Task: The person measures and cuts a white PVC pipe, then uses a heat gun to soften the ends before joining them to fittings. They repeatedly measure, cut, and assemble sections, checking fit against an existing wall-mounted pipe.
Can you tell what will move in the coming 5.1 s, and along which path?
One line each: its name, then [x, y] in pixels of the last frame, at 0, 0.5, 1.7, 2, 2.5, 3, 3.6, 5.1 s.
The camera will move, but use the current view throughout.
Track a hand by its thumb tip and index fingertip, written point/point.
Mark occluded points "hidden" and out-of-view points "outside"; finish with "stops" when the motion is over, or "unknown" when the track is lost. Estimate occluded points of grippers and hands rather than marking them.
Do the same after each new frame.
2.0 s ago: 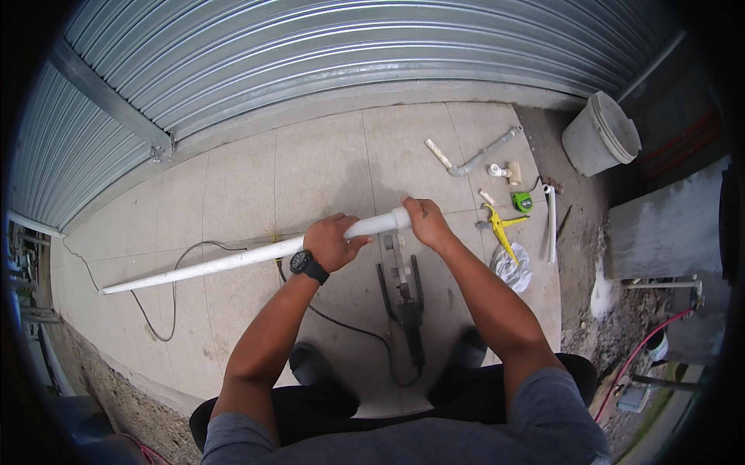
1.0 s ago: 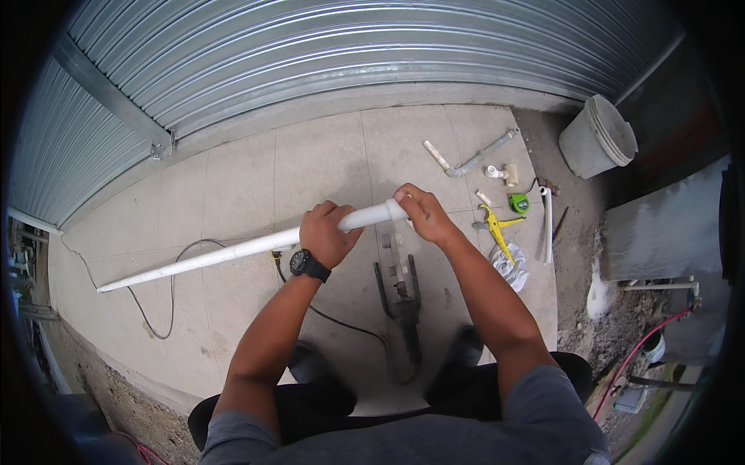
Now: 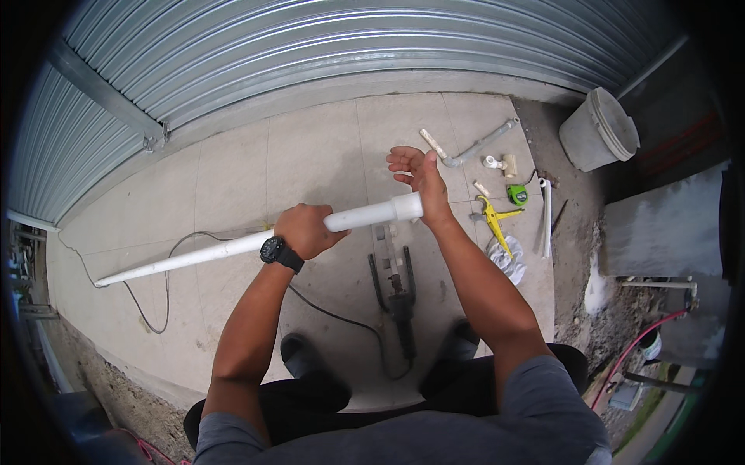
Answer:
long white PVC pipe with end coupling: [258, 241] [265, 245] [267, 246] [267, 250] [263, 250] [227, 196] [214, 186] [296, 303]
black pipe welding heat tool: [399, 299] [399, 299] [399, 299] [399, 299] [399, 299] [399, 299] [389, 277] [374, 178]
left hand: [347, 233]/[327, 225] [339, 235]/[331, 228] [348, 234]/[339, 227] [346, 238]/[340, 231] [346, 238]/[336, 230] [313, 176]/[297, 159] [304, 152]/[291, 141] [389, 301]/[392, 288]
right hand: [433, 149]/[394, 150] [428, 152]/[385, 151] [423, 150]/[388, 159] [426, 157]/[387, 161] [416, 158]/[383, 159] [418, 326]/[426, 321] [386, 318]/[389, 319] [483, 209]/[488, 218]

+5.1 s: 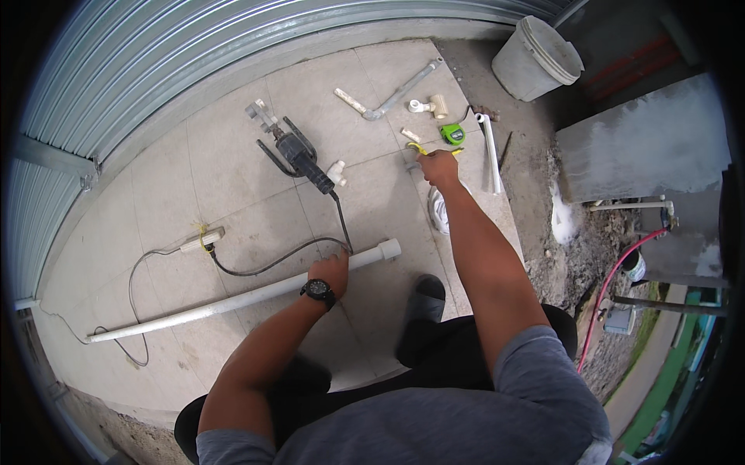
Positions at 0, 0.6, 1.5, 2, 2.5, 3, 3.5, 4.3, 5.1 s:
cream tee fitting with white elbow: [431, 107] [426, 104] [391, 173] [140, 350] hidden hidden hidden [677, 266] [602, 220]
green tape measure: [452, 134] [452, 134] [450, 129] [553, 365] [645, 435] [702, 342] hidden [664, 304] [596, 235]
left hand: [339, 272]/[340, 258] [363, 284]/[346, 277] [383, 198]/[373, 189] [137, 357]/[119, 335] unknown
right hand: [417, 156]/[426, 164] [435, 113]/[447, 97] [451, 147]/[448, 122] [545, 347]/[530, 357] [639, 424]/[615, 429] [651, 425]/[629, 437] [718, 261]/[703, 271] [657, 300]/[648, 305] [593, 230]/[587, 230]

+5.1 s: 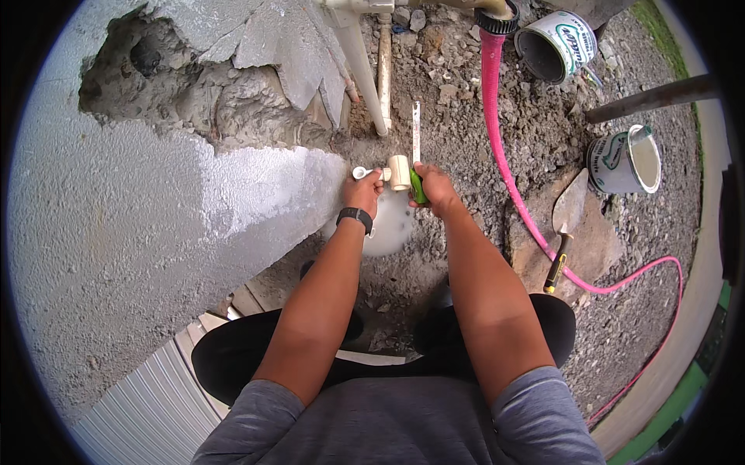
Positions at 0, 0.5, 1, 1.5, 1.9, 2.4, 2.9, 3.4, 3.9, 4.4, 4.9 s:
cream tee fitting with white elbow: [390, 173] [392, 176] [413, 178] [401, 200] [409, 204] [395, 192] [388, 178] [382, 158] [370, 155] stops
green tape measure: [418, 187] [429, 194] [453, 195] [449, 177] [431, 195] [429, 198] [411, 238] [400, 216] [395, 223] stops
left hand: [376, 168]/[373, 169] [388, 153]/[391, 154] [426, 153]/[424, 153] [406, 177]/[407, 177] [420, 182]/[416, 174] [405, 161]/[402, 163] [402, 154]/[398, 157] [371, 151]/[374, 148] [359, 150]/[364, 150] stops
right hand: [417, 162]/[411, 173] [423, 166]/[425, 177] [436, 173]/[436, 186] [446, 151]/[438, 162] [427, 170]/[418, 177] [422, 176]/[421, 184] [409, 215]/[405, 221] [400, 196]/[394, 200] [393, 200]/[389, 204] [390, 199]/[385, 202] [393, 197]/[391, 202]

